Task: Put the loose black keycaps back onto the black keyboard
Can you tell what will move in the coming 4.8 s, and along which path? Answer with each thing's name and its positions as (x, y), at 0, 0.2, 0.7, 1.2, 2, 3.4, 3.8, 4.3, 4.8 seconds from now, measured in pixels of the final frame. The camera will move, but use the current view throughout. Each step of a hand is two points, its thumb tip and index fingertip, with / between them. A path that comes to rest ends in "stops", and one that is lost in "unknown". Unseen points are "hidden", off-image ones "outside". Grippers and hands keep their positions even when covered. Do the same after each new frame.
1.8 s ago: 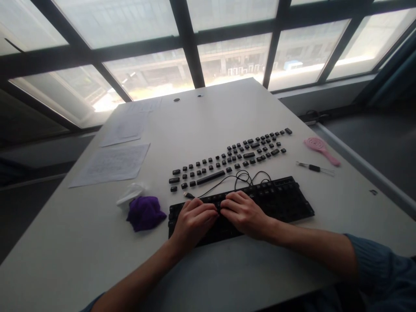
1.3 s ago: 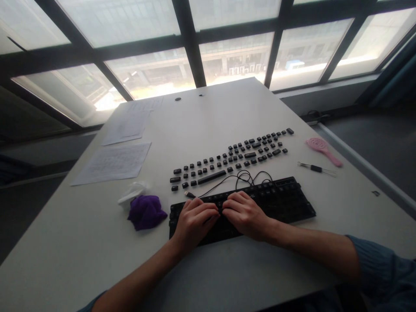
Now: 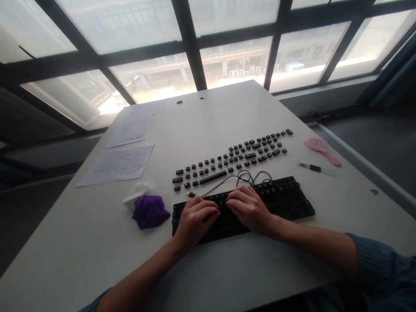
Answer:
small black keycap: (231, 149) (231, 149) (231, 149) (231, 149) (231, 149) (231, 149) (231, 146) (225, 159) (232, 210)
small black keycap: (236, 147) (236, 147) (236, 147) (236, 147) (236, 147) (236, 147) (236, 144) (237, 144) (239, 207)
left hand: (219, 212)/(218, 213) (219, 212)/(219, 213) (220, 213)/(219, 212) (220, 213)/(223, 212) (220, 213)/(222, 212) (215, 150)/(215, 146) (232, 149)/(232, 147) (226, 159)/(226, 158) (234, 212)/(232, 213)
right hand: (230, 204)/(228, 208) (229, 206)/(227, 210) (227, 207)/(226, 210) (225, 211)/(227, 213) (227, 210)/(229, 215) (247, 143)/(244, 141) (238, 146)/(234, 146) (239, 143)/(237, 144) (241, 209)/(240, 213)

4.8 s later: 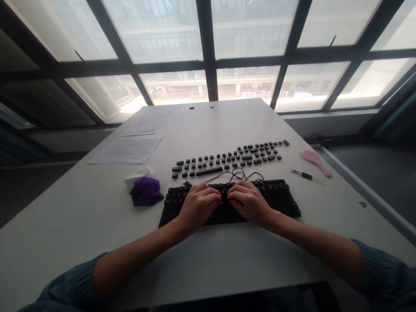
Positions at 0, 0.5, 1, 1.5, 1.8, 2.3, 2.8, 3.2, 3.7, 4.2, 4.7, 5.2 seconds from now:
small black keycap: (239, 148) (239, 148) (239, 148) (239, 148) (239, 148) (236, 145) (236, 145) (229, 191) (233, 197) stops
small black keycap: (245, 147) (245, 147) (245, 147) (245, 147) (245, 147) (246, 143) (245, 142) (243, 188) (238, 196) stops
left hand: (223, 201)/(221, 202) (222, 199)/(222, 202) (222, 199)/(222, 200) (218, 193)/(222, 189) (211, 169)/(213, 162) (238, 147)/(239, 145) (237, 147)/(238, 147) (229, 195)/(230, 192) (232, 199)/(232, 199) stops
right hand: (229, 199)/(228, 202) (228, 200)/(226, 204) (228, 198)/(227, 202) (232, 193)/(229, 198) (251, 164)/(248, 164) (248, 145)/(245, 145) (247, 142)/(245, 143) (244, 190)/(242, 191) (240, 199)/(238, 203) stops

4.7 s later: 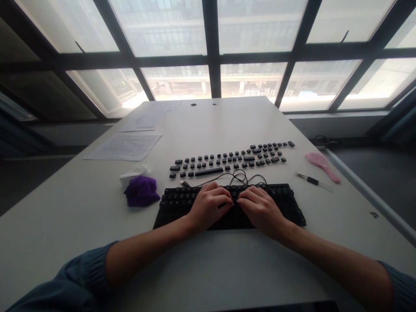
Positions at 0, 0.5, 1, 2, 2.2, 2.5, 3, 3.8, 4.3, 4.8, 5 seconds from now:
wide black keycap: (253, 146) (253, 146) (253, 146) (253, 146) (253, 146) (250, 145) (252, 151) (244, 199) stops
small black keycap: (260, 146) (260, 146) (260, 146) (260, 146) (260, 146) (260, 144) (264, 139) (255, 197) stops
left hand: (233, 203)/(232, 205) (233, 202)/(233, 203) (232, 200)/(232, 202) (235, 152)/(236, 149) (245, 144)/(245, 143) (251, 147)/(252, 145) (251, 152)/(254, 151) (244, 202)/(247, 202) stops
right hand: (241, 203)/(237, 207) (241, 203)/(237, 206) (240, 202)/(238, 207) (269, 144)/(266, 143) (265, 142)/(263, 141) (260, 146)/(258, 145) (262, 140)/(261, 142) (254, 199)/(253, 202) (257, 200)/(254, 205) stops

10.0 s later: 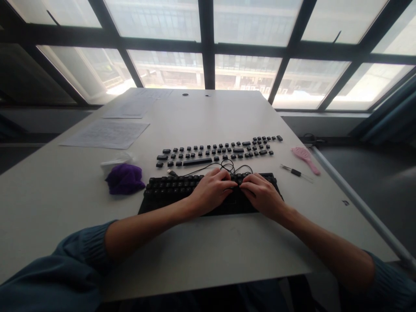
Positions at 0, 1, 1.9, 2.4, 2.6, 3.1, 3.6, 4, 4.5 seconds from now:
small black keycap: (255, 139) (255, 139) (255, 139) (255, 139) (255, 139) (255, 139) (254, 135) (252, 136) (247, 186)
small black keycap: (259, 139) (259, 139) (259, 139) (259, 139) (259, 139) (259, 139) (259, 136) (261, 132) (253, 185)
left hand: (231, 189)/(237, 186) (233, 190)/(238, 189) (234, 188)/(235, 189) (234, 187)/(232, 189) (233, 181)/(235, 181) (238, 141)/(239, 139) (254, 139)/(254, 137) (253, 138)/(253, 136) (244, 189)/(248, 187)
right hand: (243, 188)/(240, 192) (243, 188)/(239, 191) (243, 187)/(240, 191) (243, 186)/(241, 191) (247, 182)/(243, 186) (271, 141)/(269, 141) (260, 138)/(257, 138) (263, 132)/(261, 134) (256, 188)/(254, 193)

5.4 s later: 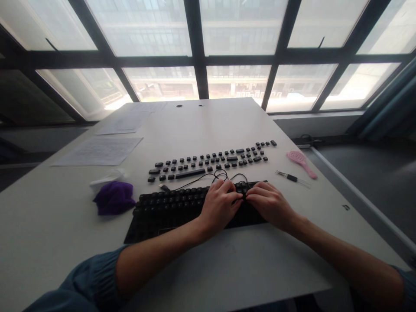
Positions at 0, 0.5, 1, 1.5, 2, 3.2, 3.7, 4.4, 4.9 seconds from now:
left hand: (241, 200)/(242, 197) (242, 200)/(242, 199) (242, 200)/(241, 199) (241, 202)/(241, 196) (242, 200)/(238, 200) (243, 198)/(243, 197) (244, 197)/(244, 198) (242, 196)/(243, 199) (237, 186)/(241, 182)
right hand: (249, 199)/(247, 205) (250, 199)/(245, 204) (250, 199)/(246, 204) (250, 199)/(247, 203) (250, 199)/(247, 203) (251, 197)/(247, 202) (251, 196)/(247, 202) (250, 197)/(247, 202) (253, 194)/(250, 197)

